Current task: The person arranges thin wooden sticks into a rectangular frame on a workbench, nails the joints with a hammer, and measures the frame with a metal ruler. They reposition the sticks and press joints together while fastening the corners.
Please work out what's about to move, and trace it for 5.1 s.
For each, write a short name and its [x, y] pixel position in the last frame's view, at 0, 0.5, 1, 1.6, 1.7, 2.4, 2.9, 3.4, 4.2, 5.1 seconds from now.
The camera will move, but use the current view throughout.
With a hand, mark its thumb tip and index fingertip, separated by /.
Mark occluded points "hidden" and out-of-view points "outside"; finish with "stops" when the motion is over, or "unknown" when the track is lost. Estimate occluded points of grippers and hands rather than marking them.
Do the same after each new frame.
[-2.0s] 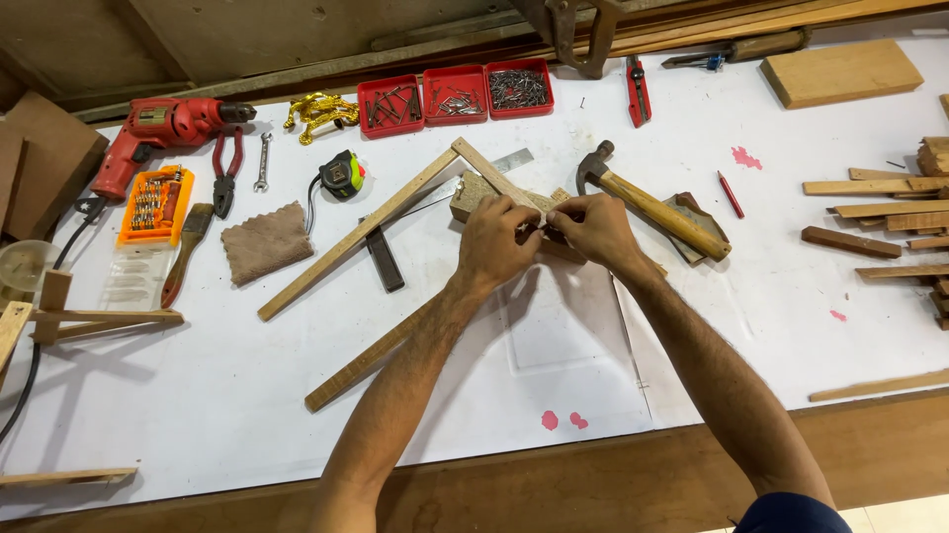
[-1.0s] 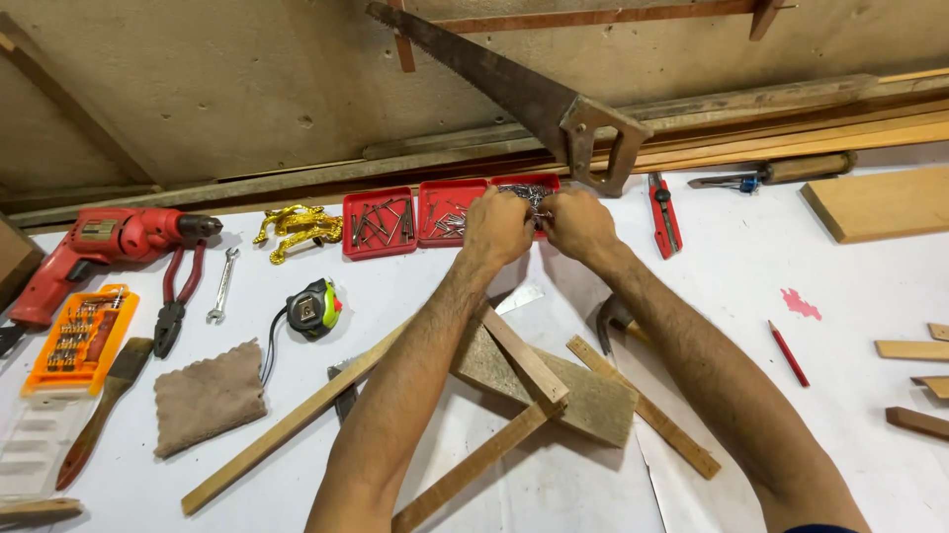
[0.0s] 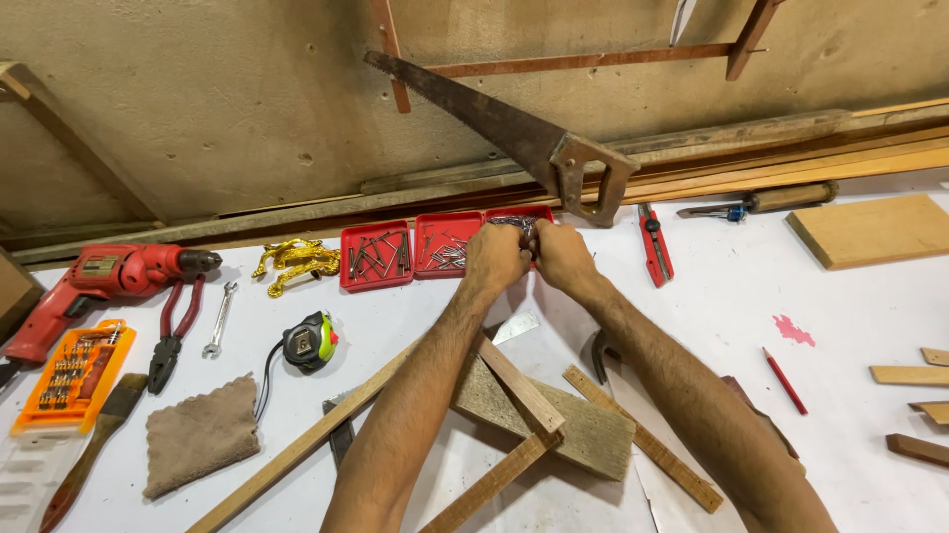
U-shaped wooden stick frame: [519, 383] [519, 383] [494, 383] [486, 357] stops
small metal nail: hidden [559, 297] [571, 406] [547, 419] [545, 420] [539, 426] [541, 440] [538, 433] [552, 431] [539, 430]
left hand: [525, 254]/[523, 246] [556, 310]/[547, 301] [573, 479]/[563, 414] [544, 441]/[539, 419] [542, 438]/[537, 419] [539, 441]/[535, 426] [537, 452]/[534, 440] [538, 446]/[536, 432] stops
right hand: [532, 246]/[537, 239] [565, 298]/[561, 292] [592, 421]/[576, 402] [555, 416]/[554, 404] [554, 416]/[553, 404] [552, 432]/[546, 420] [546, 457]/[547, 434] [544, 453]/[548, 433] [562, 426]/[561, 413] [545, 449]/[543, 426]

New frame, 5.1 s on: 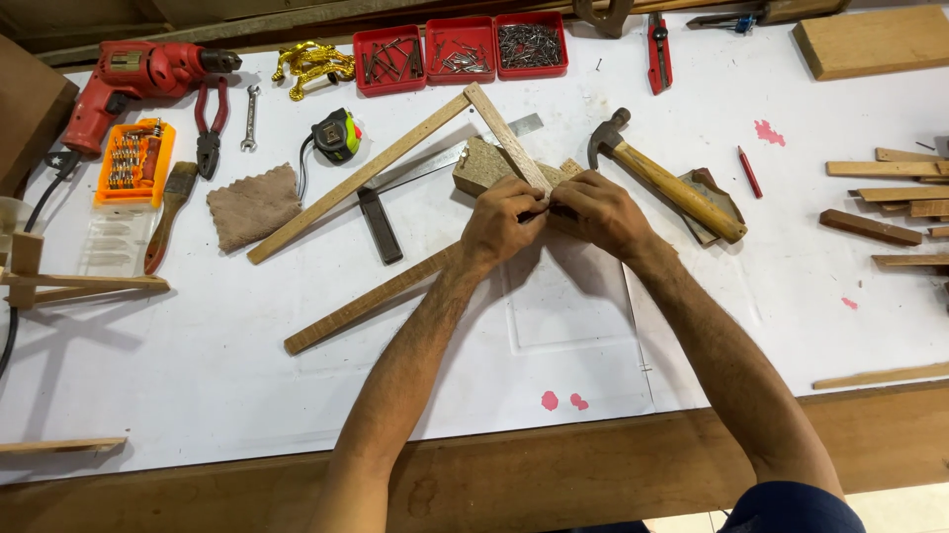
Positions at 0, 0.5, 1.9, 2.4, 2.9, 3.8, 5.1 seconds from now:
claw hammer with wooden handle: [664, 181] [664, 181] [664, 181] [664, 181] [664, 181] [664, 181] [608, 223]
left hand: [545, 214]/[545, 205] [547, 211]/[540, 208] [547, 209]/[535, 193] [548, 210]/[536, 194] [545, 210]/[538, 196] [549, 205]/[545, 189] [553, 198]/[546, 173]
right hand: [551, 217]/[551, 195] [555, 215]/[555, 197] [550, 201]/[548, 188] [551, 206]/[545, 190] [549, 220]/[545, 198] [571, 199]/[559, 176] [564, 216]/[581, 196]

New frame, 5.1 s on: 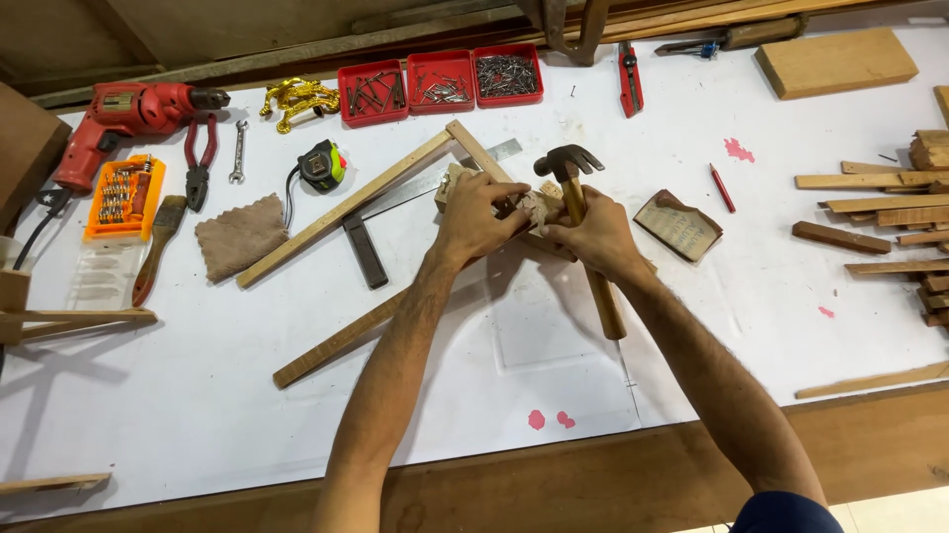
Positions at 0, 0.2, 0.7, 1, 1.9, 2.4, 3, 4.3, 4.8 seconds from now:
left hand: [532, 215]/[524, 191] [527, 226]/[523, 200] [525, 226]/[519, 212] stops
right hand: [543, 232]/[559, 212] [536, 226]/[550, 204] [533, 221]/[547, 207] [535, 216]/[548, 206] [533, 212]/[546, 205] [533, 213]/[544, 206] [531, 218]/[546, 209] [556, 229]/[574, 231] [554, 220]/[571, 213]

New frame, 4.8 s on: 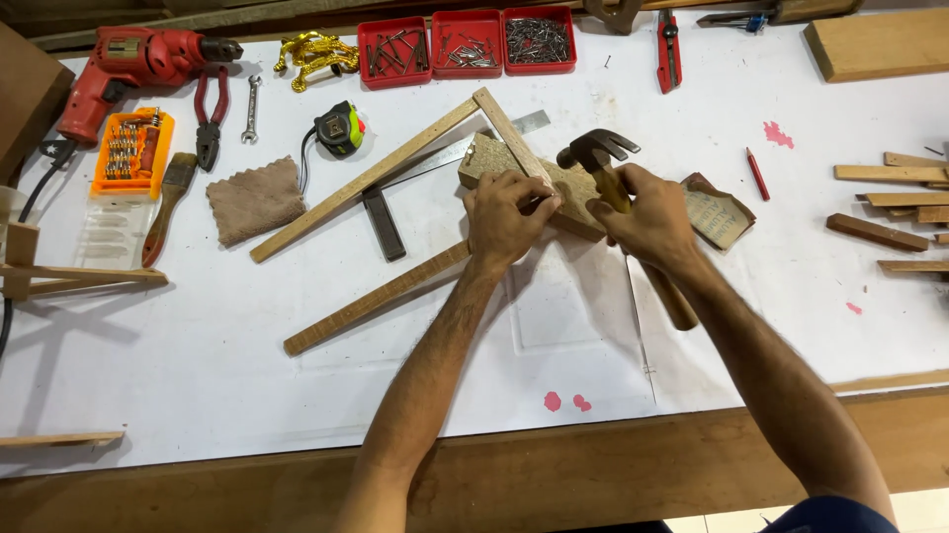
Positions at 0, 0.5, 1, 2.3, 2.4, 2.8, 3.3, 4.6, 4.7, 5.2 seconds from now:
U-shaped wooden stick frame: [515, 142] [513, 139] [514, 139] [518, 143] [517, 141] [513, 134] [512, 135] [510, 140] [513, 143] [552, 125]
claw hammer with wooden handle: [632, 221] [605, 216] [604, 214] [609, 214] [607, 213] [605, 213] [607, 206] [635, 213] [649, 209] [691, 229]
left hand: [561, 204]/[549, 199] [550, 219]/[546, 206] [550, 217]/[544, 206] [544, 213]/[550, 187] [543, 212]/[549, 187] [541, 186]/[520, 165] [548, 185]/[524, 183] [552, 188]/[525, 203] [555, 187]/[525, 202] [597, 165]/[568, 178]
right hand: [588, 204]/[605, 197] [563, 200]/[579, 178] [563, 197]/[579, 180] [566, 197]/[581, 177] [566, 198]/[581, 178] [568, 198]/[581, 177] [566, 198]/[580, 172] [595, 209]/[613, 215] [604, 197]/[614, 201] [648, 190]/[659, 186]

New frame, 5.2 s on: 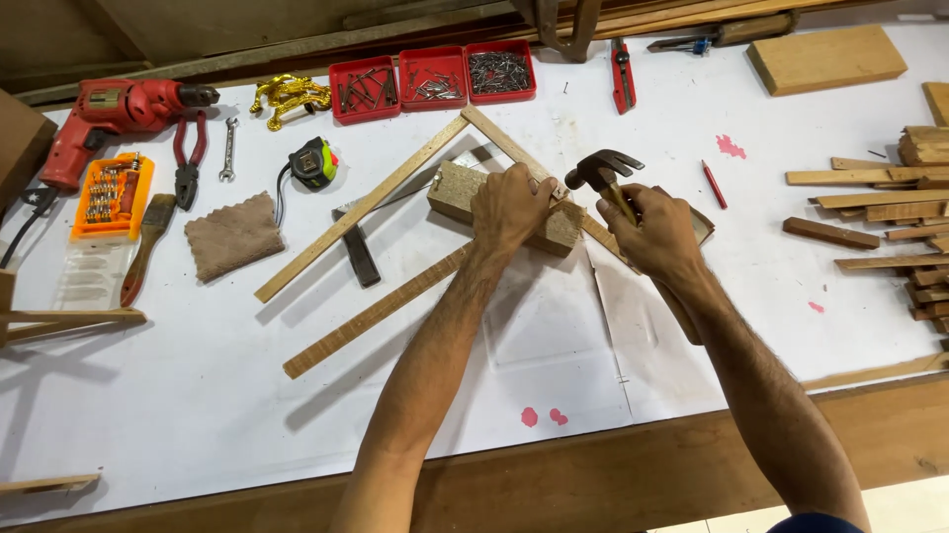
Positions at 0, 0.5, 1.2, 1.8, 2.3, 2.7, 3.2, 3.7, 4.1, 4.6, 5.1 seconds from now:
U-shaped wooden stick frame: [510, 150] [503, 147] [499, 147] [495, 141] [495, 137] [502, 137] [520, 132] [517, 116] [521, 125] [539, 127] [507, 93]
claw hammer with wooden handle: [644, 241] [631, 226] [631, 232] [623, 225] [625, 225] [644, 220] [644, 191] [639, 200] stops
left hand: [555, 184]/[529, 198] [548, 186]/[526, 200] [551, 188]/[526, 199] [551, 185]/[530, 200] [554, 184]/[531, 199] [555, 182]/[529, 185] [563, 177]/[535, 179] [565, 168]/[541, 176] [508, 184]/[491, 167] [417, 241]/[410, 237] [439, 230]/[440, 237]
right hand: [601, 206]/[613, 202] [591, 202]/[601, 200] [596, 210]/[604, 208] [594, 220]/[596, 222] [592, 213]/[602, 218] [605, 198]/[618, 203] [607, 170]/[617, 161] [577, 167]/[575, 184] [577, 176]/[562, 189] [621, 156]/[607, 159] [540, 254]/[531, 242]

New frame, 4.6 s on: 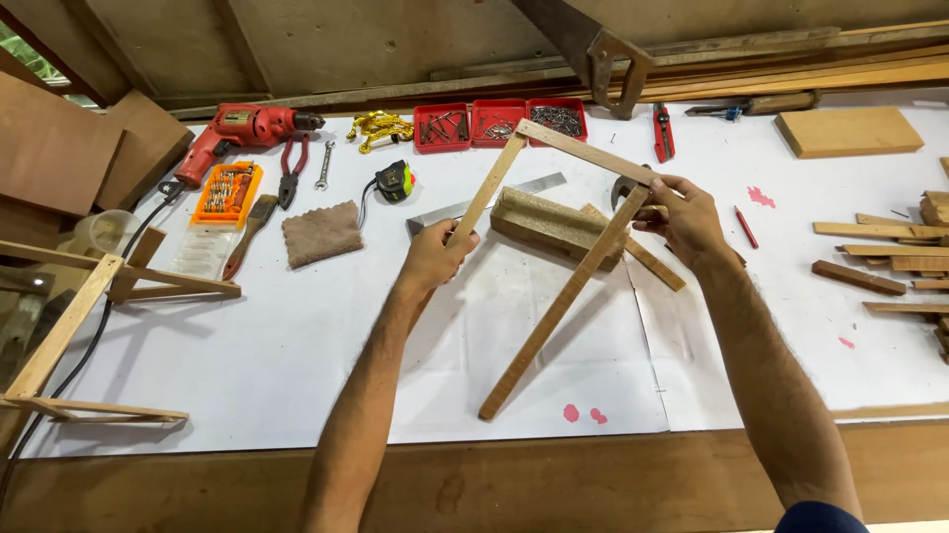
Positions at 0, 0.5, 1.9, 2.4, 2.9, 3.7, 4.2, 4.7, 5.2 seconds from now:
U-shaped wooden stick frame: [587, 152] [565, 122] [688, 186] [688, 226] [678, 215] [470, 370] [462, 396] [372, 359] [354, 364]
left hand: [477, 238]/[470, 237] [498, 228]/[496, 236] [533, 213]/[544, 189] [579, 340]/[567, 293] [543, 331]/[542, 316] [488, 215]/[491, 166] [494, 248]/[489, 221] [490, 246]/[487, 211] [474, 240]/[482, 219]
right hand: [655, 182]/[642, 185] [582, 255]/[573, 248] [621, 280]/[615, 291] [599, 258]/[608, 255] [579, 209]/[572, 201] [575, 283]/[568, 288] [558, 295]/[556, 306] [523, 330]/[516, 338] [549, 309]/[543, 323]

